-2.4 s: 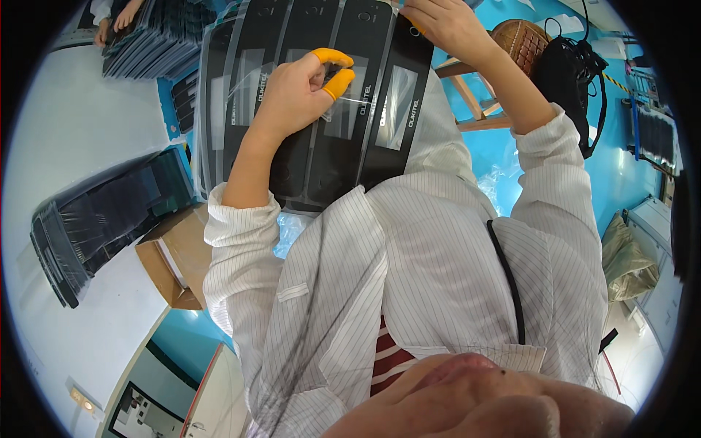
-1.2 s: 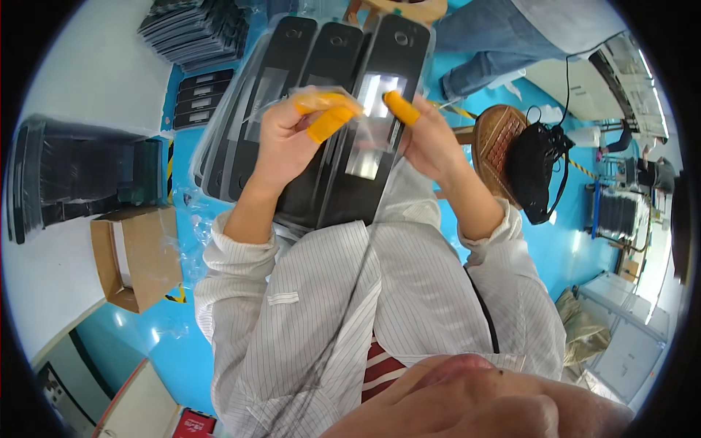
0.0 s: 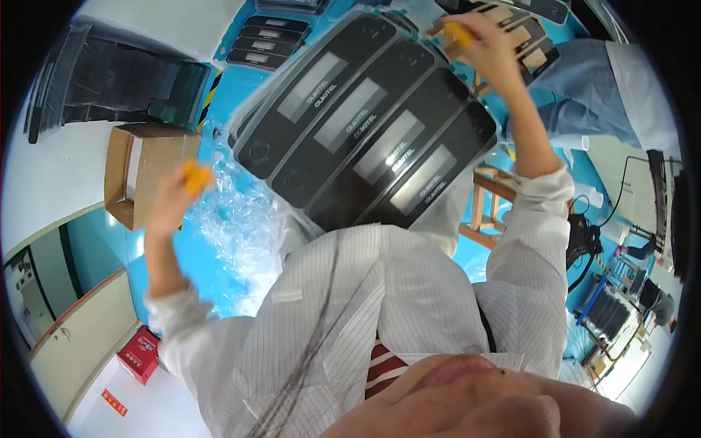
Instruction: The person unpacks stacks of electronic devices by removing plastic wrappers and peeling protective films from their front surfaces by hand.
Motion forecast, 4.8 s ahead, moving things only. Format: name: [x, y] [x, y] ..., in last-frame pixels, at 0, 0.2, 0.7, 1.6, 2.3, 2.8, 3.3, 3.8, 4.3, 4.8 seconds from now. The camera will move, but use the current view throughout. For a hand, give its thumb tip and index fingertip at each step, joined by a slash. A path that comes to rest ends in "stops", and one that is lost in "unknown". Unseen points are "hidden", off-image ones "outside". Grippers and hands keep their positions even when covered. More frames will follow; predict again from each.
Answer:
sheet of four black panels: [370, 131] [371, 128] [371, 131] [372, 142] [372, 134] [367, 135] [384, 140] [413, 145] [506, 21] [506, 30]
clear protective film: hidden hidden hidden [380, 110] [405, 91] [419, 130] [426, 173] [475, 146] [170, 137] hidden
left hand: [206, 180]/[209, 179] [345, 36]/[353, 21] [361, 24]/[362, 22] [386, 99]/[398, 87] [419, 96]/[417, 72] [412, 142]/[401, 123] [416, 183]/[414, 167] [462, 129]/[471, 111] [173, 180]/[170, 173] [276, 262]/[276, 258]
right hand: [469, 39]/[453, 21] [419, 53]/[400, 30] [417, 57]/[406, 34] [389, 139]/[390, 127] [442, 93]/[441, 85] [483, 123]/[485, 116] [425, 203]/[428, 191] [466, 151]/[447, 148] [553, 21]/[540, 11] [493, 31]/[488, 18]

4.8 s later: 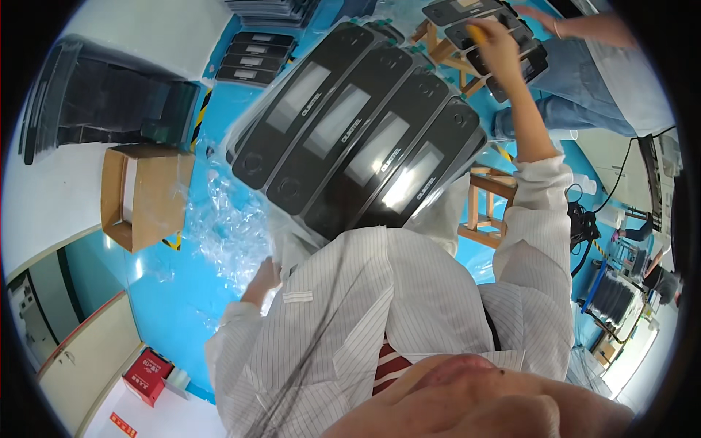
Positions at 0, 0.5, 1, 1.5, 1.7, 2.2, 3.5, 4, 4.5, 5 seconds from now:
sheet of four black panels: [359, 137] [360, 131] [361, 135] [355, 139] [354, 140] [358, 139] outside [474, 18] [481, 28] [481, 28]
clear protective film: hidden hidden hidden [362, 94] [383, 74] [381, 124] [177, 185] hidden hidden hidden
left hand: [278, 276]/[277, 272] [330, 37]/[334, 21] [340, 33]/[344, 27] [370, 102]/[359, 84] [389, 86]/[384, 58] [386, 128]/[387, 111] [195, 205]/[192, 198] [265, 277]/[270, 272] [373, 35]/[376, 19] [370, 30]/[367, 24]
right hand: [475, 32]/[470, 19] [396, 53]/[383, 37] [393, 58]/[388, 49] [424, 85]/[431, 81] [432, 87]/[435, 83] [472, 131]/[476, 109] outside [521, 33]/[530, 34] [403, 63]/[401, 53] [413, 62]/[410, 50]

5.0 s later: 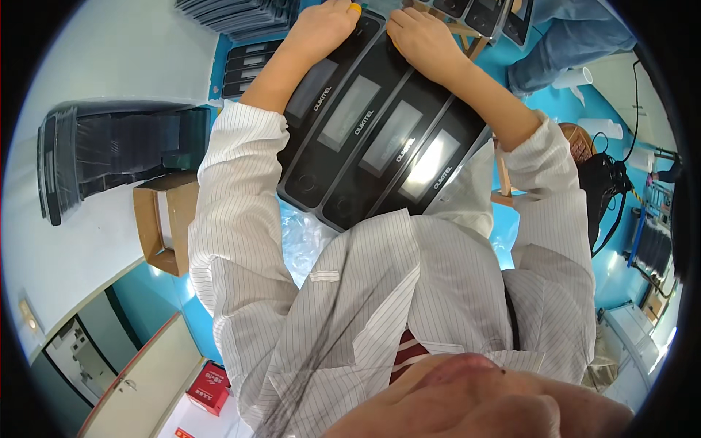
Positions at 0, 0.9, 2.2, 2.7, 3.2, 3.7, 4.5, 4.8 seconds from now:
clear protective film: hidden [386, 70] [418, 75] [367, 80] [430, 108] [433, 117] [444, 137] [453, 135]
left hand: [349, 20]/[345, 14] [396, 68]/[402, 57] [431, 80]/[426, 52] [430, 66]/[429, 63] [429, 111]/[428, 97] [437, 116]/[418, 109] [442, 153]/[442, 139] [433, 150]/[425, 143]
right hand: [402, 41]/[394, 29] [447, 66]/[441, 42] [452, 82]/[451, 71] [486, 101]/[484, 87] [490, 107]/[486, 93] [491, 123]/[485, 108] [461, 122]/[456, 108] [413, 39]/[411, 30]

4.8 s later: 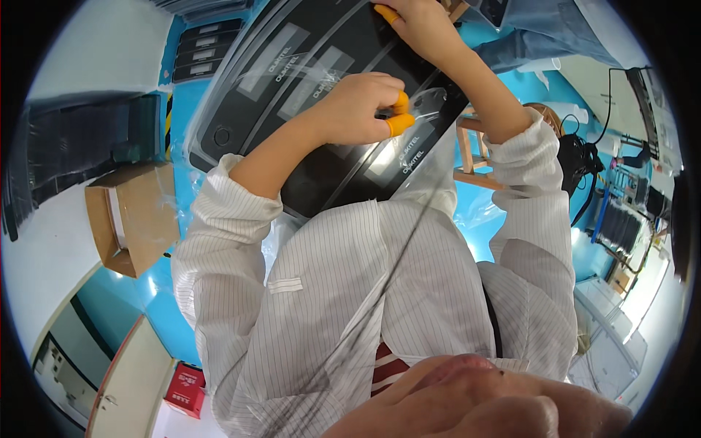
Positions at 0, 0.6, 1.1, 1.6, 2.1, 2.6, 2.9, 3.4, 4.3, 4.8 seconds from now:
sheet of four black panels: [334, 104] [335, 104] [338, 111] [346, 141] [365, 98] outside outside outside stops
sheet of four black panels: hidden hidden hidden [225, 118] [225, 118] [225, 118] [225, 118] [328, 94] [327, 94] [336, 100]
clear protective film: [422, 107] [425, 108] [417, 114] [377, 97] [342, 118] hidden hidden hidden hidden hidden
clear protective film: hidden hidden hidden hidden hidden hidden hidden hidden [302, 18] [322, 65]
left hand: [399, 124]/[391, 117] [396, 128]/[392, 117] [400, 128]/[394, 125] [354, 49]/[368, 54] [258, 108]/[278, 100] [260, 245]/[261, 246] [265, 272]/[264, 274] [253, 276]/[247, 282] outside [337, 101]/[328, 91]
right hand: [383, 8]/outside [382, 6]/[385, 1] [476, 107]/[479, 106] [426, 91]/[397, 95] outside outside outside [375, 6]/outside [367, 9]/outside [367, 72]/[362, 52]

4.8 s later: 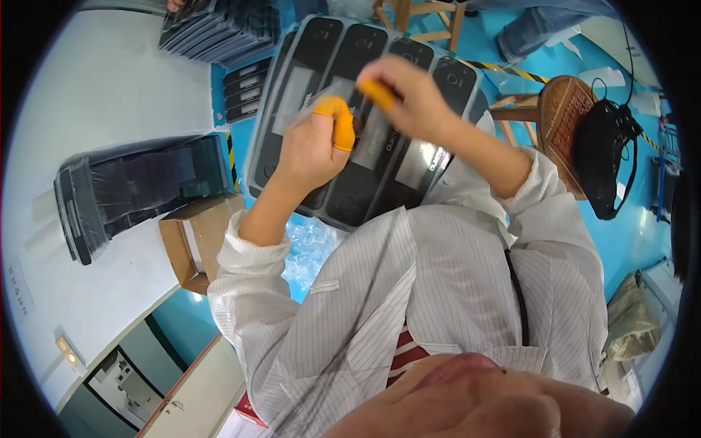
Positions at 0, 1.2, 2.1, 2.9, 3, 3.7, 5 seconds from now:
sheet of four black panels: [353, 126] [368, 122] [364, 108] outside outside outside hidden
sheet of four black panels: hidden hidden [385, 118] [385, 118] [385, 118] [374, 124] [351, 126]
clear protective film: [334, 99] [385, 109] [368, 104] hidden hidden hidden hidden
left hand: [354, 127]/[344, 120] [395, 113]/[383, 102] [399, 88]/[395, 78] [350, 257]/[344, 257] [352, 256]/[347, 255] [320, 29]/[315, 16] [380, 104]/[378, 94]
right hand: [376, 93]/[364, 78] [465, 73]/[462, 59] [458, 83]/[449, 82] outside outside [381, 14]/[353, 7] [414, 50]/[400, 36]

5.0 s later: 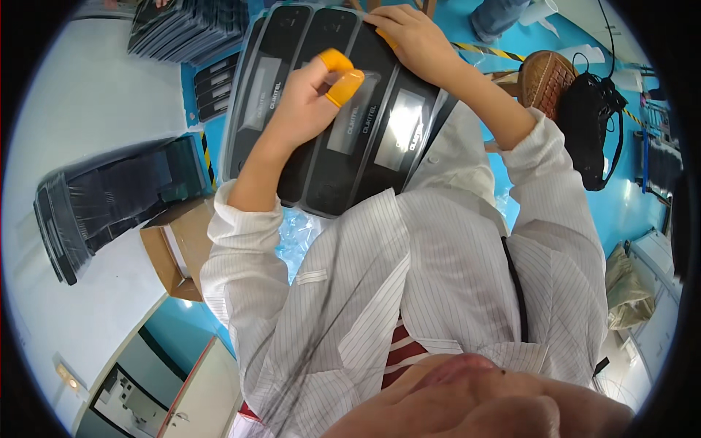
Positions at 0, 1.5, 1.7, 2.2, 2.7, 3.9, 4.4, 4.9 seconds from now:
sheet of four black panels: [326, 112] [329, 113] [331, 112] [354, 107] outside outside hidden hidden
sheet of four black panels: hidden hidden hidden [265, 92] [265, 92] [320, 117] stops
clear protective film: [342, 81] [378, 74] [390, 87] [377, 82] [246, 240] hidden hidden hidden
left hand: [356, 83]/[354, 73] [393, 90]/[377, 62] [395, 93]/[383, 67] [364, 62]/[359, 52] [263, 246]/[265, 247] [280, 40]/[273, 26] [304, 49]/[291, 38] [308, 29]/[304, 14]
right hand: [389, 27]/[374, 14] [430, 57]/[431, 48] [420, 98]/[410, 84] [419, 59]/[406, 56] outside [311, 23]/[288, 17] [334, 16]/[332, 9] [334, 21]/[334, 13]

